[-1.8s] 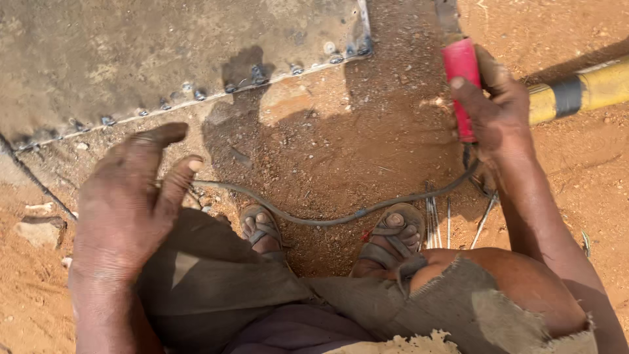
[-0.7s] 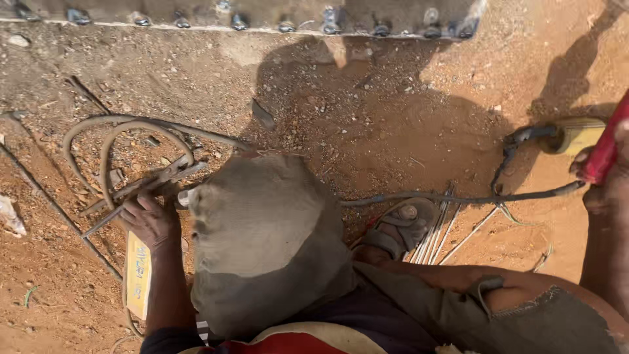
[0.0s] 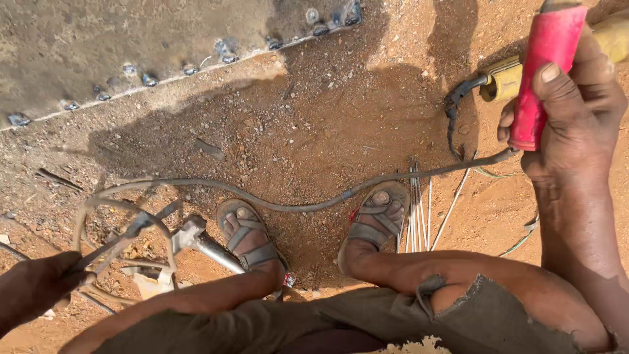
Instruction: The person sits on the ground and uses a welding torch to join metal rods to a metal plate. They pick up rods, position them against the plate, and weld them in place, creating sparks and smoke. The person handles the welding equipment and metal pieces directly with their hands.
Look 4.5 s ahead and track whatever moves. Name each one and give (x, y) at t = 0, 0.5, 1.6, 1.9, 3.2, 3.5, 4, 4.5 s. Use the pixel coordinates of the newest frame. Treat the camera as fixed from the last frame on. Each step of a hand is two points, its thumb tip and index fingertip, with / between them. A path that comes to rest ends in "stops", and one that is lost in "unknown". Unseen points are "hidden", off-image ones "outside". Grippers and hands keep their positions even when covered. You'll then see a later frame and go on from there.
red welding electrode holder: (550, 54) (535, 135) hidden hidden hidden hidden hidden hidden
long metal tongs: (116, 242) (30, 298) outside outside hidden outside outside outside
left hand: (75, 258)/(43, 248) outside outside outside unknown
right hand: (552, 78)/(557, 48) (490, 166)/(513, 126) unknown

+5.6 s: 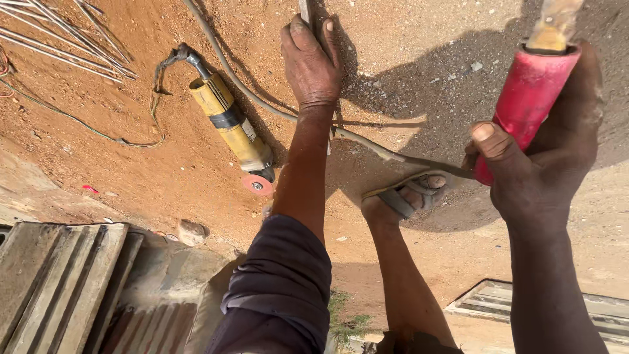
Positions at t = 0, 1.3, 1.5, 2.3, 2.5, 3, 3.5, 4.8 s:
red welding electrode holder: (531, 88) (420, 101) (442, 108) (443, 101) (441, 100) (424, 84) (359, 74) (370, 61)
long metal tongs: (308, 18) (316, 60) (317, 61) (321, 40) (329, 39) (325, 35) (325, 30) outside
left hand: (327, 26)/(296, 17) (317, 83)/(308, 87) (317, 76)/(307, 78) (327, 50)/(315, 48) (333, 51)/(319, 46) (330, 50)/(316, 52) (330, 60)/(310, 45) (334, 72)/(315, 60)
right hand: (475, 128)/(564, 68) (407, 131)/(471, 88) (421, 144)/(479, 93) (415, 121)/(481, 70) (417, 122)/(487, 71) (401, 116)/(466, 71) (369, 94)/(362, 61) (367, 91)/(381, 53)

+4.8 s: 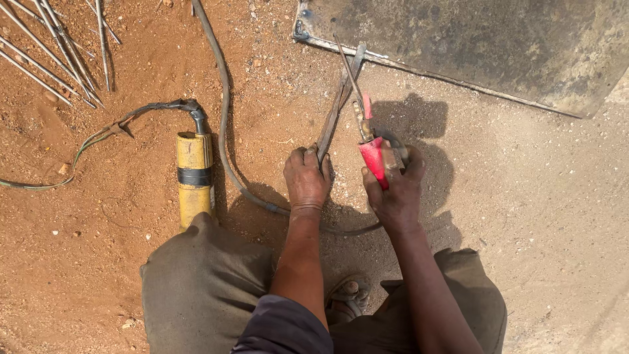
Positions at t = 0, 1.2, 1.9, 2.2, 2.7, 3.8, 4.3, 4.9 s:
red welding electrode holder: (372, 154) (357, 140) (335, 138) (335, 139) (334, 141) (333, 138) (333, 137) (372, 157)
long metal tongs: (337, 106) (329, 121) (343, 84) (345, 84) (344, 86) (343, 83) (344, 81) (327, 121)
right hand: (366, 173)/(382, 151) (346, 158)/(377, 129) (328, 159)/(348, 127) (327, 161)/(348, 128) (326, 162)/(349, 129) (327, 159)/(348, 126) (326, 159)/(346, 125) (359, 178)/(390, 151)

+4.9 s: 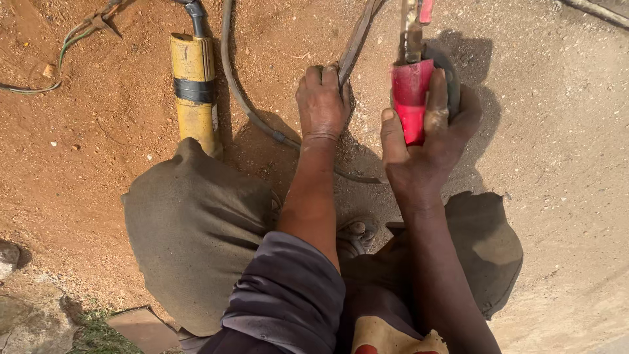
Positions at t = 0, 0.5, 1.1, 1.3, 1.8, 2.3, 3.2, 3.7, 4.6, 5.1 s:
red welding electrode holder: (411, 88) (397, 81) (396, 79) (396, 78) (396, 81) (398, 79) (397, 75) (397, 74) (395, 71) (392, 70)
long metal tongs: (356, 44) (353, 48) (366, 22) (364, 25) stops
right hand: (389, 115)/(436, 81) (385, 109)/(436, 82) (386, 105)/(419, 65) (388, 106)/(420, 66) (387, 108)/(420, 67) (386, 107)/(418, 67) (388, 104)/(421, 61) (387, 102)/(419, 59) (381, 101)/(421, 56) (381, 102)/(417, 57)

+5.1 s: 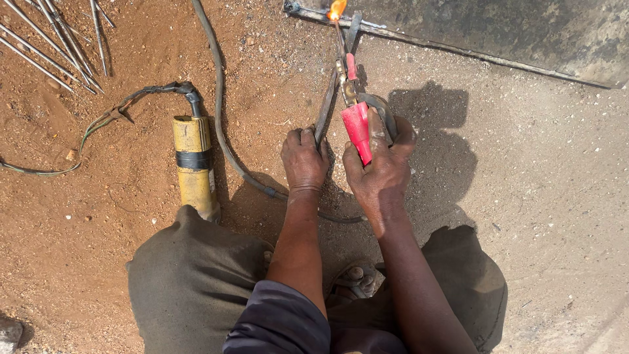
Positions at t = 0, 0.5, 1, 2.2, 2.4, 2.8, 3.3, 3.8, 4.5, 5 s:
red welding electrode holder: (356, 122) (356, 122) (364, 123) (376, 123) (376, 123) (376, 123) (378, 122) (380, 122) (376, 119) (397, 124)
long metal tongs: (331, 88) (330, 89) (324, 106) (332, 76) (332, 78) (333, 79) stops
right hand: (352, 148)/(374, 110) (351, 147)/(373, 110) (357, 144)/(387, 116) (365, 144)/(399, 115) (365, 144)/(398, 117) (365, 143)/(397, 116) (367, 142)/(402, 115) (369, 142)/(404, 114) (366, 138)/(400, 113) (395, 135)/(405, 115)

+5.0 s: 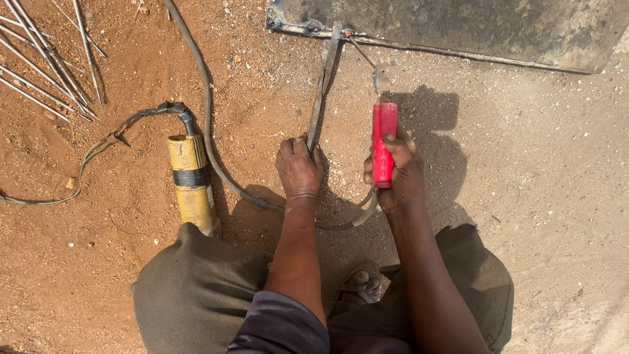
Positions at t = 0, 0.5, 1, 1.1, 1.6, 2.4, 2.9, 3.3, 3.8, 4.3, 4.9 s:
red welding electrode holder: (384, 130) (364, 128) (366, 128) (365, 128) (367, 128) (365, 126) (366, 123) (366, 123) (366, 122) (367, 122) (466, 147)
long metal tongs: (323, 88) (321, 90) (320, 91) (321, 92) (320, 92) (320, 90) (319, 89) (319, 89) (319, 89) (320, 90) (311, 119)
right hand: (382, 141)/(391, 121) (356, 148)/(382, 117) (357, 148)/(386, 120) (357, 147)/(386, 119) (359, 148)/(388, 119) (356, 146)/(379, 120) (358, 144)/(384, 115) (357, 144)/(379, 118) (358, 144)/(384, 112) (359, 144)/(388, 112) (487, 142)/(467, 133)

